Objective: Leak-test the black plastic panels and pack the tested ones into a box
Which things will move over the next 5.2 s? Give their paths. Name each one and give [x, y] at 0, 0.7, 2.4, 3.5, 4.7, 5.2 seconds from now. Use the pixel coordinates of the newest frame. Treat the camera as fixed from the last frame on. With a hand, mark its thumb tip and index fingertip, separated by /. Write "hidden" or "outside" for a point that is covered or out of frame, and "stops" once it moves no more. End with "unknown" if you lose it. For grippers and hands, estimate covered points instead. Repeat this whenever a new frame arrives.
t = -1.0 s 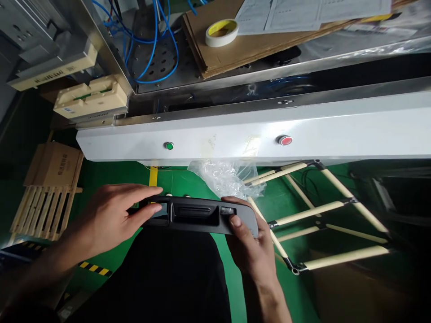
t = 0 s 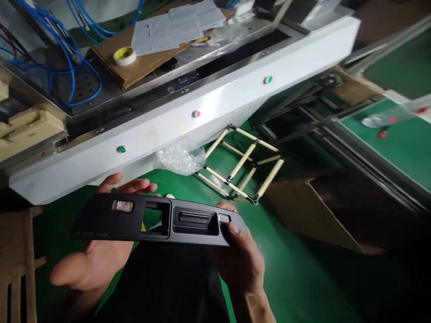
black plastic switch panel: [165, 222] outside hidden hidden hidden hidden
left hand: [42, 271]/[121, 177] outside unknown
right hand: [229, 220]/[216, 206] outside unknown

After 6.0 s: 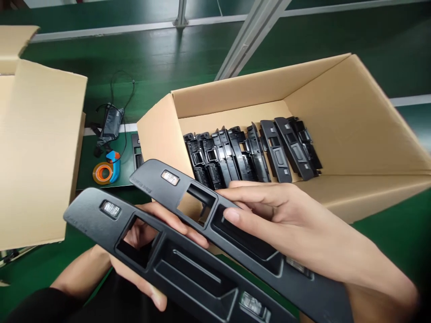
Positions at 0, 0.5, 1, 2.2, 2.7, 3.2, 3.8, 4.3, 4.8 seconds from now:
black plastic switch panel: [172, 258] [169, 249] [177, 243] [199, 228] [189, 204] [191, 215] [193, 243] [175, 264] [173, 269]
black plastic switch panel: [226, 224] [214, 220] [244, 200] [257, 155] stops
black plastic switch panel: [294, 148] [294, 148] [294, 148] [302, 149] [307, 144] [313, 137] [244, 182] [229, 214] [229, 225]
left hand: outside/[182, 231] outside/[179, 216] [166, 298]/[183, 215] [202, 250]/[204, 209] [205, 255]/[206, 194] [198, 249]/[198, 200] [198, 309]/[210, 223] [186, 322]/[199, 240] [171, 320]/[188, 242]
right hand: [212, 207]/[211, 223] [202, 204]/[200, 214] [241, 177]/[237, 185] [292, 150]/[302, 148] unknown

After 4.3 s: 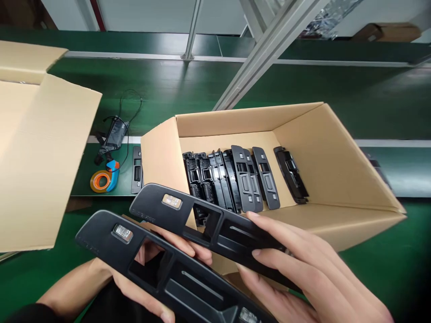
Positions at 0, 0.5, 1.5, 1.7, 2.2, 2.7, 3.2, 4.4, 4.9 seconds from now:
black plastic switch panel: [168, 274] [166, 278] [170, 266] [171, 266] [169, 275] [176, 271] [183, 262] [179, 256] [170, 244]
black plastic switch panel: [219, 231] [224, 243] [218, 232] [219, 233] [217, 238] [224, 240] [223, 228] [251, 191] [287, 172]
left hand: outside/[192, 252] outside/[181, 253] outside/[184, 243] [155, 321]/[183, 241] outside/[183, 251] outside/[190, 248] outside/[194, 241] [167, 319]/[187, 233] [163, 278]/[174, 218]
right hand: [251, 258]/[246, 255] [238, 268]/[250, 240] [237, 258]/[232, 242] [235, 256]/[232, 241] [236, 272]/[234, 249] [239, 265]/[238, 251] [239, 256]/[243, 249] [254, 203]/[262, 196] [282, 177]/[292, 184]

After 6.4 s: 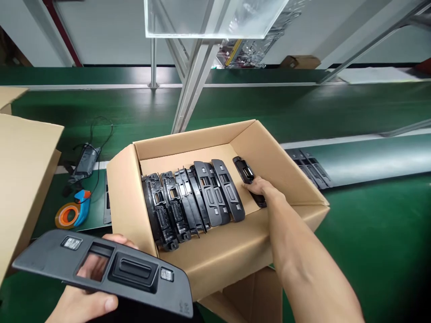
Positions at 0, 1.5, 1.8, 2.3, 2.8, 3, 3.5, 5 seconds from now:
black plastic switch panel: [111, 269] outside outside outside outside outside [98, 307] outside
black plastic switch panel: [249, 180] [136, 271] [132, 276] [144, 296] [143, 303] [147, 299] [154, 248] hidden
left hand: [109, 289]/[119, 237] outside/[106, 299] outside/[101, 298] outside/[95, 308] outside/[101, 311] outside/[103, 307] outside/[118, 269] outside/[109, 283]
right hand: [239, 181]/[250, 178] [174, 289]/[155, 256] [165, 298]/[151, 254] [169, 265]/[156, 312] [163, 263]/outside [165, 266]/outside [161, 259]/[165, 249] unknown

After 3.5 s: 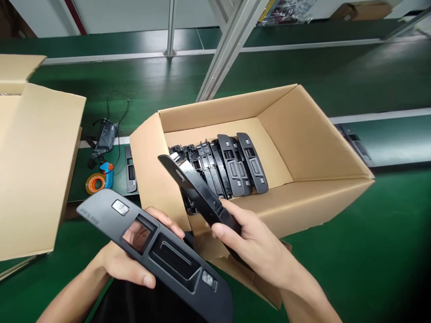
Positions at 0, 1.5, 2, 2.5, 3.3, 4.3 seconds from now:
black plastic switch panel: [156, 249] [169, 272] [172, 289] [140, 309] outside outside
black plastic switch panel: [205, 205] hidden [276, 168] [300, 249] hidden hidden
left hand: [149, 291]/[167, 222] [176, 311]/[162, 232] [182, 319]/[160, 252] [170, 318]/[160, 278] outside outside

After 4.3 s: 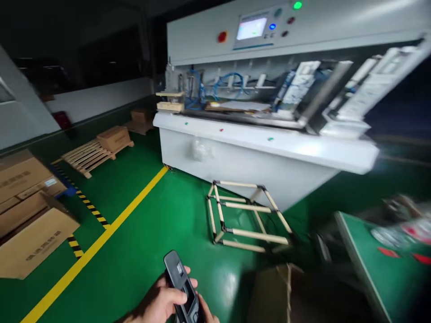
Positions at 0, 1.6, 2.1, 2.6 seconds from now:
black plastic switch panel: [183, 292] [182, 109] stops

